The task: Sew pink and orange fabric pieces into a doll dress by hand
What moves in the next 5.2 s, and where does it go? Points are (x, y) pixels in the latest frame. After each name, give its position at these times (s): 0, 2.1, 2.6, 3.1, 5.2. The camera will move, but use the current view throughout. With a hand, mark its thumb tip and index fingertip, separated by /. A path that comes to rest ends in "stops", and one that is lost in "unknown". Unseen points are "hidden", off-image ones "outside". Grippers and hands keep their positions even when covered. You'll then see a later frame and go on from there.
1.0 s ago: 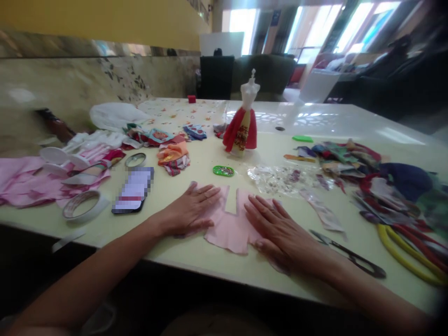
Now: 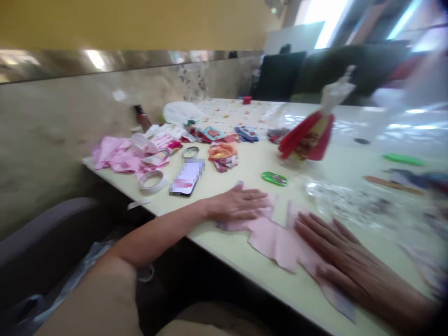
long white tape strip: (139, 203) (122, 210) (304, 284) (306, 273) hidden
left hand: (257, 217)/(271, 207) (107, 213)/(105, 212) (273, 310)/(289, 329) (282, 291)/(275, 293) unknown

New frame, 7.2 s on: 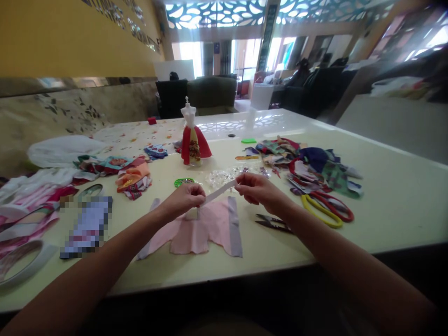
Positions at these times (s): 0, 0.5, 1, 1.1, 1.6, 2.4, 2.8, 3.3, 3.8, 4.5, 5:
long white tape strip: (219, 191) (233, 189) (227, 193) (227, 194) (228, 195) (237, 191) (240, 188) (230, 180) (211, 207) (211, 211) (211, 214)
dark thread snips: (273, 223) (273, 223) (273, 223) (273, 223) (273, 223) (273, 223) (273, 223) (273, 223) (271, 224) (226, 213) (226, 213)
left hand: (204, 201)/(204, 201) (219, 184)/(214, 192) (209, 196)/(210, 197) (209, 197)/(210, 198) (209, 197)/(211, 197) (229, 192)/(230, 190) (233, 192)/(233, 195) (225, 187)/(223, 188) (218, 205)/(215, 207) (218, 211)/(213, 204) (220, 211)/(214, 198)
right hand: (235, 188)/(237, 186) (252, 185)/(256, 184) (244, 189)/(249, 188) (243, 190)/(249, 189) (244, 190)/(248, 190) (246, 190)/(248, 190) (247, 189)/(249, 189) (275, 202)/(272, 199) (283, 230)/(280, 233) (227, 217)/(223, 222) (224, 216)/(224, 222)

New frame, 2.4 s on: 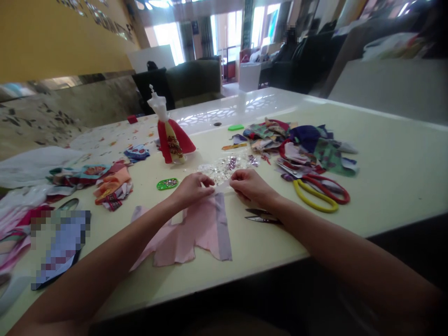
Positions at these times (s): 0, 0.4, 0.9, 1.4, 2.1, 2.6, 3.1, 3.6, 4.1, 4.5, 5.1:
long white tape strip: (222, 188) (225, 183) (209, 178) (187, 214) (185, 220) (185, 224) (183, 223) (173, 234) (144, 241) outside outside
dark thread snips: (262, 217) (262, 217) (262, 217) (261, 218) (206, 217) (205, 218) (206, 216) (218, 214) (197, 232) (112, 276) (50, 321)
small white tape offcut: hidden hidden hidden hidden hidden hidden hidden (198, 199) (176, 219) (74, 282) (31, 326)
left hand: (213, 189)/(215, 187) (218, 189)/(219, 191) (203, 187)/(202, 188) (195, 211)/(192, 212) (192, 219)/(189, 210) (193, 220)/(188, 204) (192, 219)/(187, 204) (176, 209)/(184, 213) (152, 228)/(156, 231) outside outside
right hand: (230, 185)/(233, 185) (231, 184)/(234, 184) (259, 198)/(257, 194) (273, 224)/(270, 229) (202, 226)/(201, 230) (197, 226)/(202, 230) (200, 223)/(205, 229) (209, 224)/(212, 224) (189, 251)/(194, 240) (91, 303)/(113, 291) outside/(49, 329)

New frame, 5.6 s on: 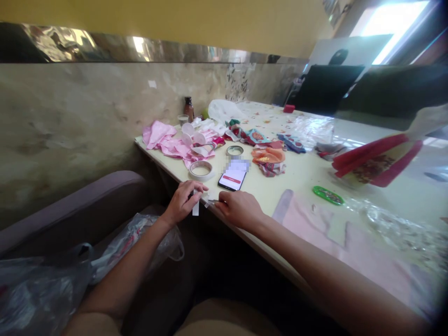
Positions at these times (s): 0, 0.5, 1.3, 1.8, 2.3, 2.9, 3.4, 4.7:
long white tape strip: (196, 205) (185, 198) (188, 188) (194, 186) (202, 186) (216, 186) (352, 228) outside
dark thread snips: (216, 203) (212, 194) (213, 180) (216, 179) (221, 179) (296, 197) (373, 232) outside
left hand: (201, 193)/(203, 194) (187, 187)/(189, 186) (189, 178)/(191, 176) (196, 183)/(200, 180) (199, 183)/(203, 181) (217, 174)/(219, 172) (365, 211)/(345, 203) outside/(430, 236)
right hand: (218, 203)/(222, 206) (212, 194)/(216, 197) (213, 173)/(208, 184) (217, 172)/(212, 181) (221, 171)/(217, 181) (276, 203)/(278, 208) (354, 250)/(355, 245) outside

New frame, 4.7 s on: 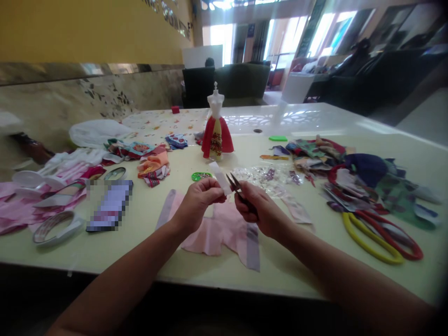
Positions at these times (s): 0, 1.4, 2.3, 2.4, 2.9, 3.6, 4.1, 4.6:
long white tape strip: (221, 178) (219, 181) (217, 179) (217, 183) (213, 183) (212, 184) (205, 177) (213, 183)
dark thread snips: (239, 190) (232, 196) (233, 193) (231, 194) (228, 195) (227, 195) (231, 194) (228, 198)
left hand: (225, 191)/(220, 193) (225, 191)/(222, 194) (218, 184)/(218, 184) (219, 186)/(218, 188) (215, 186)/(211, 189) (215, 187)/(209, 190) (206, 179)/(200, 182) (214, 185)/(211, 189)
right hand: (239, 182)/(234, 195) (235, 191)/(232, 209) (234, 191)/(236, 210) (232, 193)/(234, 211) (228, 195)/(231, 211) (229, 194)/(230, 211) (234, 192)/(232, 209) (230, 195)/(230, 214)

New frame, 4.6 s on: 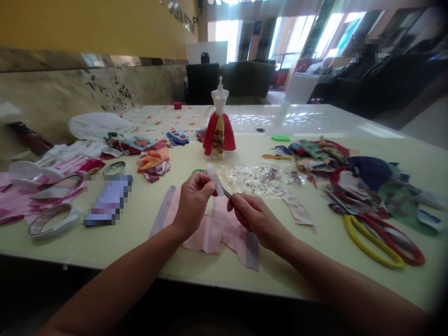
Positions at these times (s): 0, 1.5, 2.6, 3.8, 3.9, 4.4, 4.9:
long white tape strip: (214, 180) (223, 188) (227, 186) (214, 183) (216, 185) stops
left hand: (216, 183)/(212, 186) (226, 189)/(222, 195) (230, 190)/(221, 187) (210, 176)/(207, 180) (214, 178)/(210, 183) (219, 181)/(214, 185) (216, 178)/(212, 183)

